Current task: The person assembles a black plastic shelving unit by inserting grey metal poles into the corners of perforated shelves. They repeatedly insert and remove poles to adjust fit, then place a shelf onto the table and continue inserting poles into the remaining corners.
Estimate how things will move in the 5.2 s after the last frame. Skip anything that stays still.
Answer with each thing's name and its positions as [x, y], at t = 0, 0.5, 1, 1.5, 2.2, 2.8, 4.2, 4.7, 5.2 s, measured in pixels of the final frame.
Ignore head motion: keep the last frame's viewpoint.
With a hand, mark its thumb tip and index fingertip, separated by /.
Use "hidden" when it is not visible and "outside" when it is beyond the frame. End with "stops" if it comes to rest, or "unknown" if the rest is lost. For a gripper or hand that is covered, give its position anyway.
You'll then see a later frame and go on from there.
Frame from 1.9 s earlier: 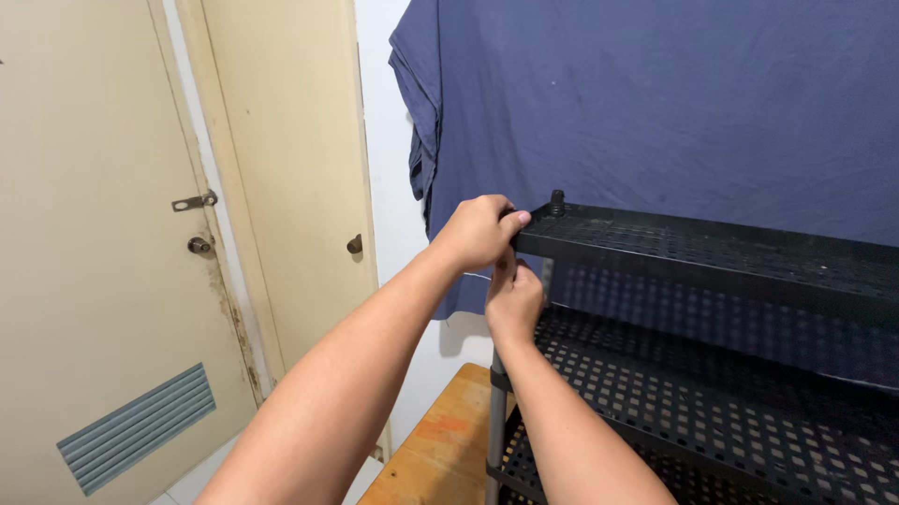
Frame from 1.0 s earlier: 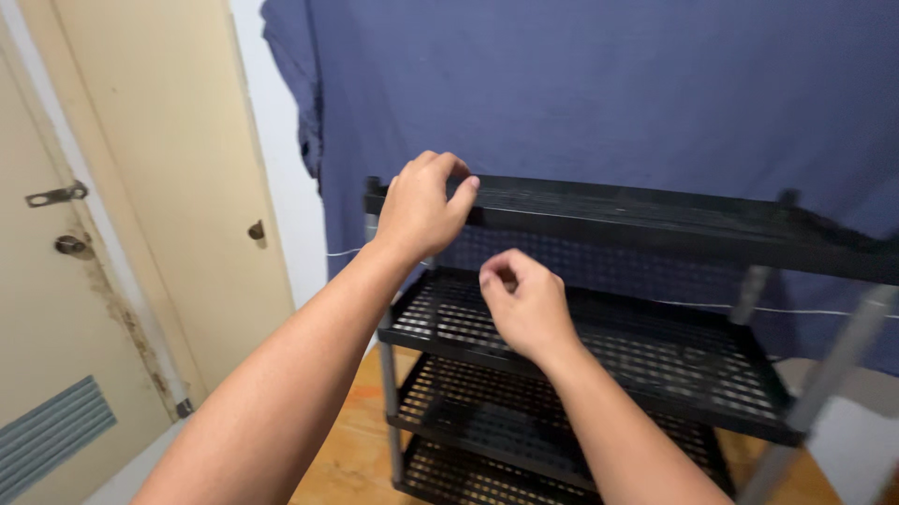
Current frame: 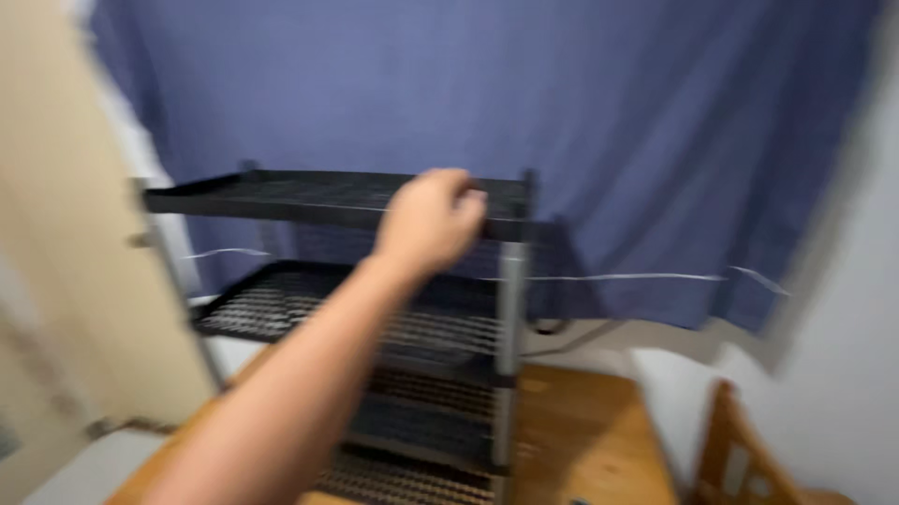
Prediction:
black perforated plastic shelf: [344, 198] [376, 189] [374, 195] [385, 196] [392, 192] [393, 190] [378, 194] stops
left hand: [477, 195]/[467, 193] [581, 173]/[539, 178] [549, 196]/[523, 199] [556, 212]/[534, 205] [557, 212]/[535, 208] [568, 202]/[540, 198] [318, 202]/[294, 204] [1, 275]/[38, 283] [24, 216]/[63, 227]
right hand: [567, 436]/[547, 434] [589, 237]/[584, 233] [533, 203]/[529, 203] [528, 195]/[513, 199] [531, 185]/[513, 204] [545, 194]/[524, 207] [568, 125]/[560, 120] [321, 210]/[308, 206] [244, 198]/[237, 188]

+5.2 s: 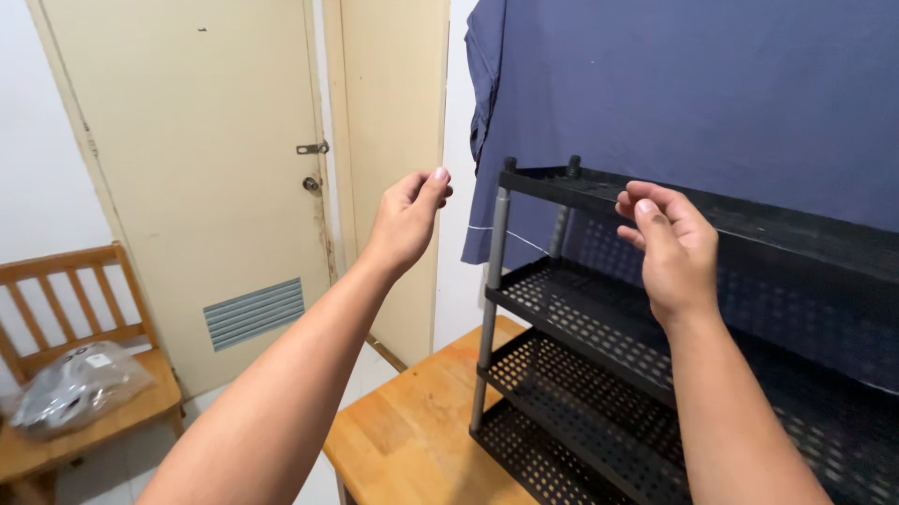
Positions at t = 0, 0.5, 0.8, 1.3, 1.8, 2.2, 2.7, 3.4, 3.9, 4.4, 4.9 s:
black perforated plastic shelf: [730, 227] [730, 227] [730, 227] [730, 227] [730, 227] [716, 243] [702, 244] [690, 231] [680, 223] [665, 222] [664, 212]
left hand: [442, 172]/[450, 187] [463, 131]/[473, 141] [477, 128]/[488, 135] [494, 129]/[505, 134] [520, 130]/[532, 133] [551, 147]/[566, 147] [552, 148]/[564, 156] [555, 147]/[563, 152] [554, 147]/[563, 152] [557, 137]/[566, 141] [563, 137]/[574, 142]
right hand: [644, 202]/[630, 187] [559, 165]/[556, 155] [532, 169]/[532, 161] [488, 166]/[492, 162] [504, 183]/[518, 185] [547, 187]/[569, 192] [563, 185]/[576, 194] [558, 174]/[572, 185] [557, 177]/[572, 183] [557, 171]/[569, 191] [518, 182]/[539, 176]

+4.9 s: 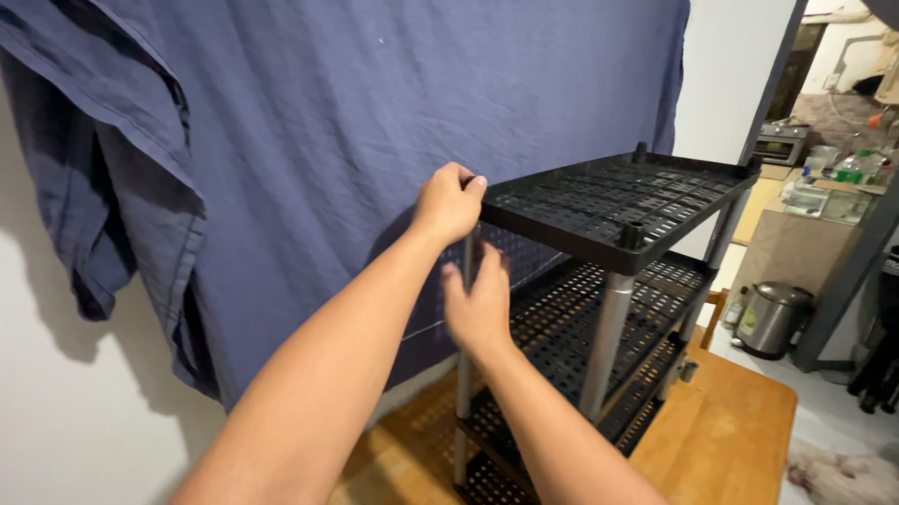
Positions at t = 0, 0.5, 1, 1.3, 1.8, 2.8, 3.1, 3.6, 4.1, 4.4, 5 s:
black perforated plastic shelf: [621, 201] [638, 186] [638, 186] [654, 180] [685, 172] [634, 171] [637, 161] [641, 156] [656, 115] [636, 145] [651, 255]
left hand: [482, 177]/[472, 180] [492, 181]/[458, 177] [552, 202]/[529, 226] [579, 198]/[577, 225] [588, 191]/[600, 219] [592, 186]/[586, 218] [583, 185]/[587, 217] [608, 162]/[601, 195] [640, 48]/[598, 102] [699, 122]/[680, 107] [687, 235]/[667, 222]
right hand: [450, 270]/[479, 242] [560, 306]/[551, 273] [742, 209]/[728, 197] [781, 177]/[770, 170] [785, 125]/[780, 127] [729, 135]/[710, 151] [735, 126]/[714, 146] [739, 118]/[715, 143] [763, 166]/[745, 170] [726, 284]/[693, 278] [706, 276]/[689, 271]

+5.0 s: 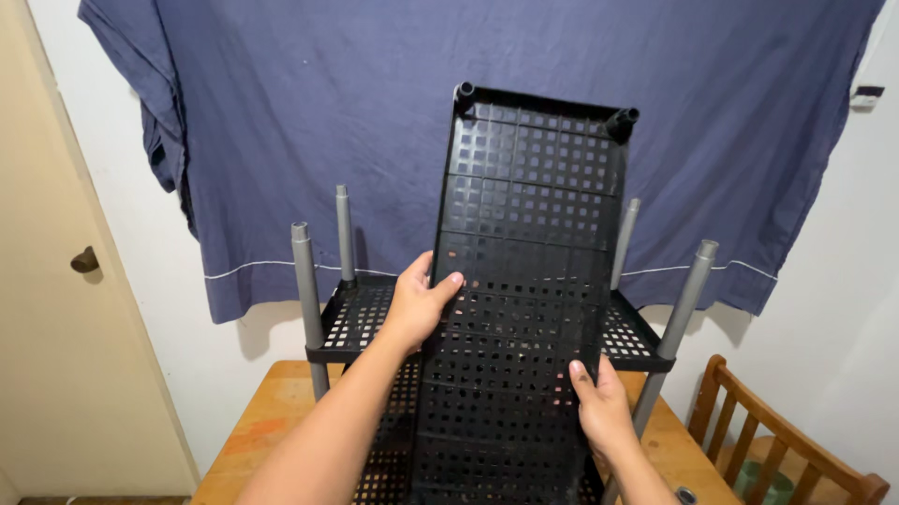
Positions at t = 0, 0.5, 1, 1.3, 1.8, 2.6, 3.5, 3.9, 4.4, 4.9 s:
black perforated plastic shelf: [523, 309] [514, 321] [483, 281] [333, 283] [55, 401] [117, 450] [131, 461] [146, 461] [201, 473] [227, 481]
left hand: [460, 277]/[459, 258] [454, 286]/[445, 264] [483, 360]/[414, 301] [442, 421]/[347, 330] outside/[48, 434] outside/[23, 496] outside/[25, 491] outside outside outside
right hand: [574, 362]/[568, 350] [573, 375]/[566, 366] [526, 370]/[529, 360] [401, 430]/[406, 399] [234, 470]/[251, 413] [251, 420]/[243, 431] [246, 453]/[268, 423] [261, 477]/[255, 474] [270, 500]/[274, 499] [281, 501]/[289, 504]

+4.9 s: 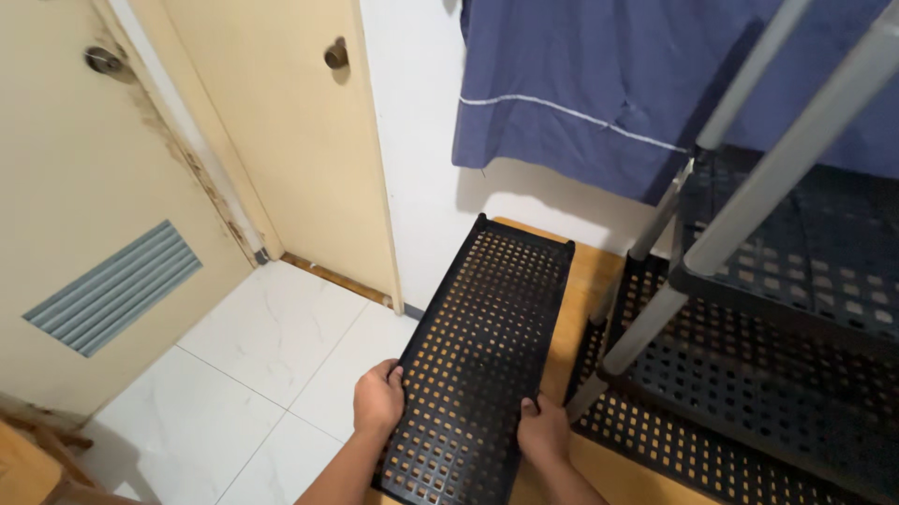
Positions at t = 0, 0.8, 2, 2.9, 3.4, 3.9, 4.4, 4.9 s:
black perforated plastic shelf: [478, 353] [485, 353] outside stops
left hand: [398, 366]/[398, 362] [414, 363]/[404, 353] outside outside outside outside outside outside

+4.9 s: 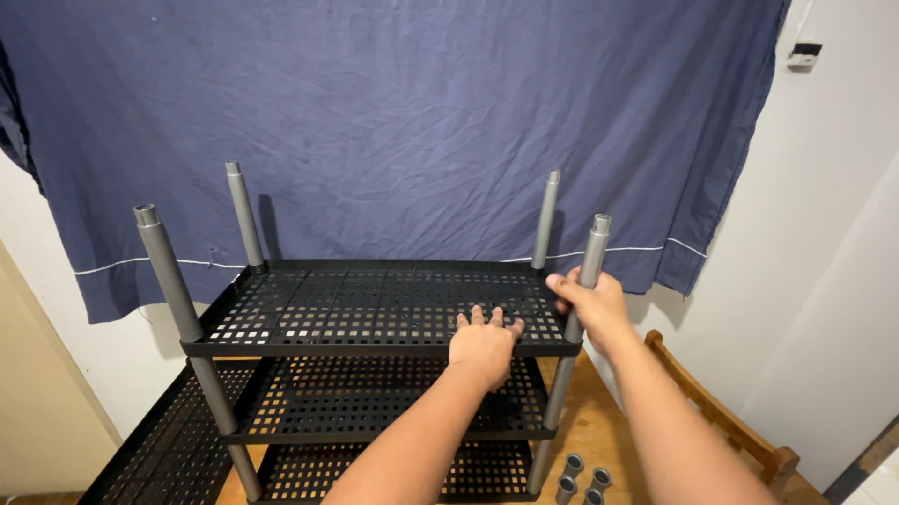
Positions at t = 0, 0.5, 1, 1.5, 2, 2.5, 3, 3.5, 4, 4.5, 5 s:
left hand: [498, 357]/[520, 319] [503, 355]/[521, 320] [501, 360]/[522, 322] [502, 365]/[522, 323] [502, 355]/[521, 318] [500, 358]/[519, 319] [501, 358]/[520, 319] [499, 348]/[520, 317] [501, 348]/[520, 317] [505, 352]/[522, 321] [500, 377]/[519, 324]
right hand: [555, 279]/[573, 279] [556, 288]/[569, 295] [547, 293]/[577, 292] [554, 294]/[571, 294] [555, 294]/[568, 303] [543, 295]/[580, 289] [553, 290]/[566, 293] [549, 285]/[565, 293] [546, 288]/[580, 281] [552, 292]/[563, 290] [556, 288]/[572, 301]

